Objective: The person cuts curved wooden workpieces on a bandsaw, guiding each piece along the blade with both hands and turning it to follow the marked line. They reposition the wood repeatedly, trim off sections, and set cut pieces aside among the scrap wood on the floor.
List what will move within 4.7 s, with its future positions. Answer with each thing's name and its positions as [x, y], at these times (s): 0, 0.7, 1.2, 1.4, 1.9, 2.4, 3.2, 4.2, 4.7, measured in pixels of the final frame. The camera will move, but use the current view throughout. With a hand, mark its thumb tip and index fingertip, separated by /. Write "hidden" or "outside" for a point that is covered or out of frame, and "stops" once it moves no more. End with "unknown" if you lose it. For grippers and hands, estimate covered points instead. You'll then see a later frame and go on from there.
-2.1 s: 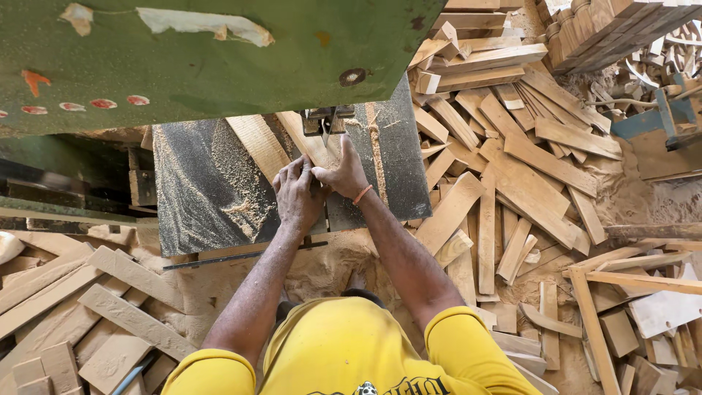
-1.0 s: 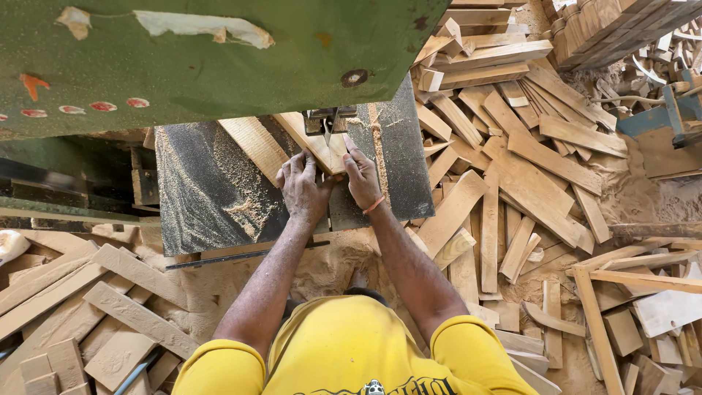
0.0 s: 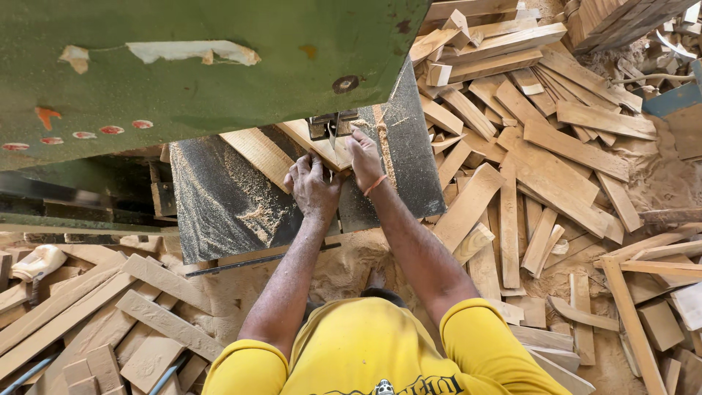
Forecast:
curved wooden workpiece: [318, 144] [316, 146] [323, 151] [324, 156] [325, 156] [321, 153] [317, 153] [317, 153] [323, 161]
left hand: [343, 174]/[309, 151] [299, 146]/[299, 142] [291, 89]/[282, 96] [295, 96]/[279, 99] [289, 106]/[276, 100] [279, 104]/[267, 97] [281, 105]/[263, 99] [290, 103]/[272, 89] unknown
right hand: [344, 132]/[345, 113] [337, 126]/[329, 127] [346, 138]/[342, 130] [348, 148]/[345, 137] [360, 137]/[361, 127] [353, 127]/[357, 113] [346, 116]/[343, 113] [357, 135]/[353, 127] [356, 160]/[356, 153]

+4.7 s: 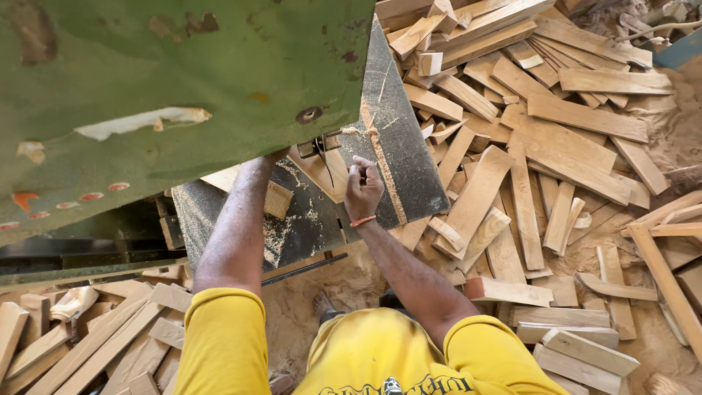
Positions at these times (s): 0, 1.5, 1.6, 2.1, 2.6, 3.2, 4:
curved wooden workpiece: [321, 170] [310, 162] [309, 162] [307, 163] [307, 162] [294, 153] [381, 149]
right hand: [354, 164]/[354, 157] [340, 125]/[338, 122] [340, 126]/[338, 115] [334, 128]/[330, 112] [329, 122]/[324, 108] [311, 121]/[313, 108] [396, 189]/[411, 174]

